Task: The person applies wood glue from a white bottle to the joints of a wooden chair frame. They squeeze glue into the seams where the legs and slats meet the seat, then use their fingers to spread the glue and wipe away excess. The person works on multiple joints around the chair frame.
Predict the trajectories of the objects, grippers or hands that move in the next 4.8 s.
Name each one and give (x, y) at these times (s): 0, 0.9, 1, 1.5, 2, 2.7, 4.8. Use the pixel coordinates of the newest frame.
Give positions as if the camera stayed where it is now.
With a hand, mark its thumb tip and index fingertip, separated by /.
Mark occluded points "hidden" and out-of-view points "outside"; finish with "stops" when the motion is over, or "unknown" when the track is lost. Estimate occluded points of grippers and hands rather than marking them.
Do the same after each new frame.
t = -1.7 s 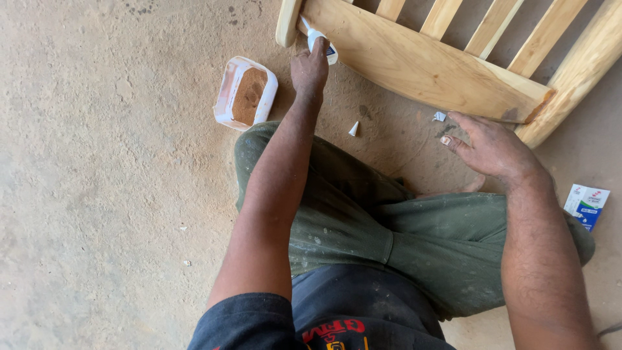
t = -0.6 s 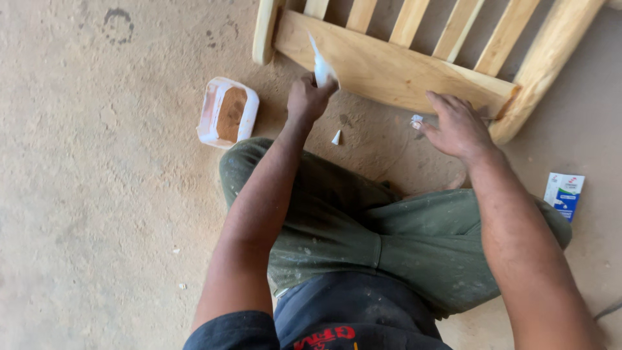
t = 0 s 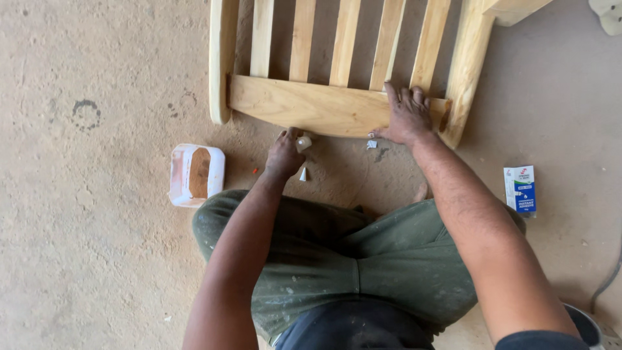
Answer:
wooden slatted chair frame: (345, 63) (352, 21) (351, 20) outside outside (422, 69) hidden
left hand: (301, 155)/(298, 135) (345, 106)/(320, 64) (348, 103)/(323, 57) (348, 102)/(322, 54) (342, 104)/(304, 49) (446, 121)/(388, 90) (582, 214)/outside
right hand: (372, 140)/(390, 83) (353, 138)/(374, 71) (354, 137)/(373, 72) (351, 123)/(374, 65) (340, 123)/(369, 66) (512, 130)/(498, 85) unknown

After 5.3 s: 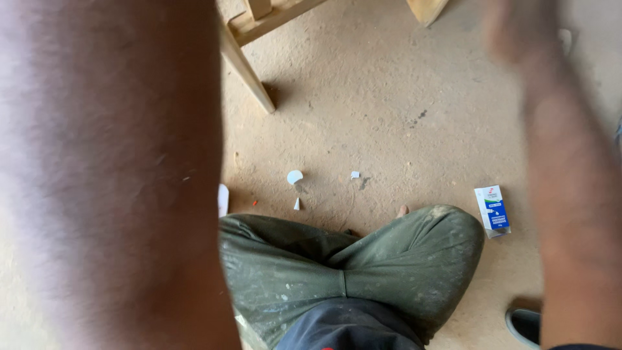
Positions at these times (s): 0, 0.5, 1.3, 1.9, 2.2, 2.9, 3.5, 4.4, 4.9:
wooden slatted chair frame: (267, 21) (254, 30) (283, 31) (326, 76) (358, 82) (356, 81) (371, 76) (387, 84) (403, 74)
left hand: (264, 111)/(278, 38) outside (174, 24)/(175, 7) (413, 77)/(377, 66) (530, 93)/(466, 50) (436, 145)/(420, 90) (366, 177)/(367, 158) (285, 174)/(281, 167) (308, 193)/(293, 174)

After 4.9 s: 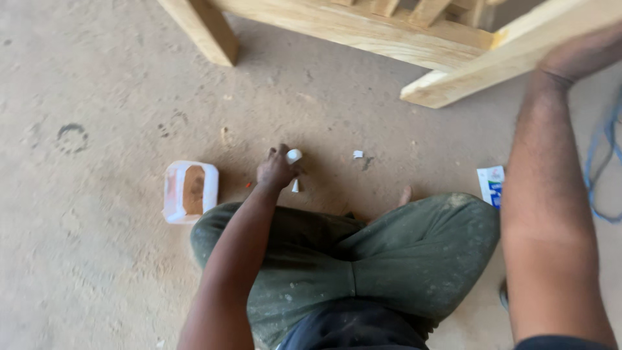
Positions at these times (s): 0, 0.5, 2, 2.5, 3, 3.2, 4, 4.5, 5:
white glue bottle: (294, 156) (288, 133) hidden hidden (158, 27) (160, 26) (346, 144) (370, 123) (371, 123)
wooden slatted chair frame: (437, 39) (461, 45) stops
left hand: (302, 172)/(285, 152) (298, 143)/(285, 135) (165, 9)/(143, 15) unknown
right hand: outside (476, 81)/(489, 73) (387, 98)/(397, 88) (386, 100)/(395, 88) (384, 100)/(394, 88) (384, 100)/(394, 89) (339, 158)/(327, 136) (354, 135)/(348, 118) (357, 134)/(353, 117)

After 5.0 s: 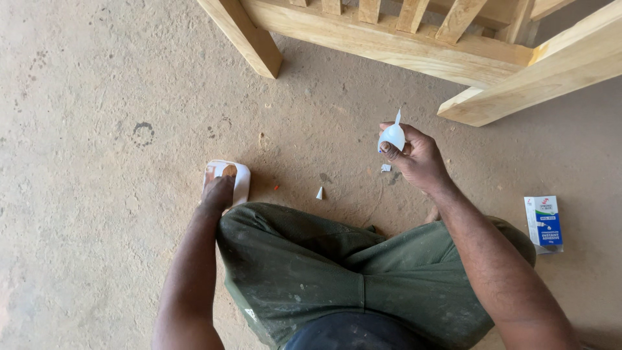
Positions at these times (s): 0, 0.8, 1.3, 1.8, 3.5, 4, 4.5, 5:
left hand: (228, 188)/(233, 185) (223, 145)/(222, 146) unknown

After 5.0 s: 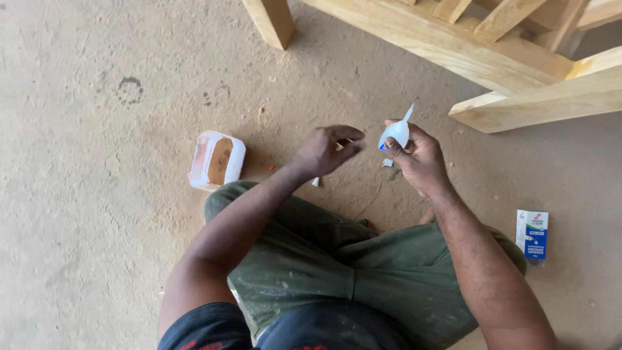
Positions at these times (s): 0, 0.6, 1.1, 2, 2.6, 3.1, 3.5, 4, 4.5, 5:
white glue bottle: (396, 134) (372, 117) (323, 38) (323, 32) (321, 28) (351, 87) (416, 145) (405, 142) (403, 145) (401, 146)
left hand: (353, 144)/(353, 133) (297, 129)/(292, 123) (316, 134)/(310, 127) (322, 136)/(315, 130) (322, 136)/(315, 131) (281, 123)/(276, 120) (228, 166)/(231, 168) (224, 162)/(231, 162) (220, 139)/(220, 142) (289, 15)/(289, 31)
right hand: (386, 142)/(387, 125) (363, 126)/(370, 114) (312, 40)/(320, 37) (304, 26)/(327, 21) (302, 20)/(323, 20) (347, 94)/(352, 83) (408, 152)/(412, 140) (397, 150)/(402, 137) (396, 154)/(400, 140) (394, 155)/(398, 142)

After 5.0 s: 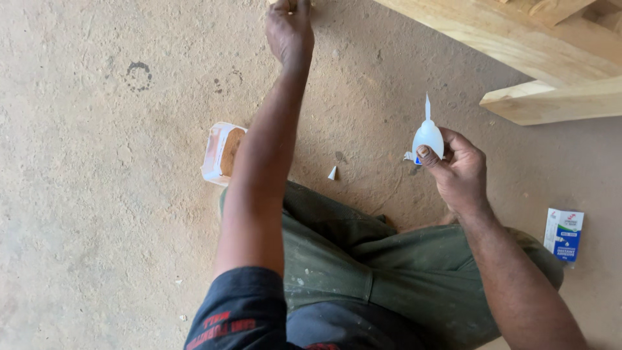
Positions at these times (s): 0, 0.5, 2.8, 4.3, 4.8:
left hand: outside/(305, 10) outside outside outside outside
right hand: (420, 150)/(423, 135) (419, 149)/(419, 137) (430, 140)/(426, 133) stops

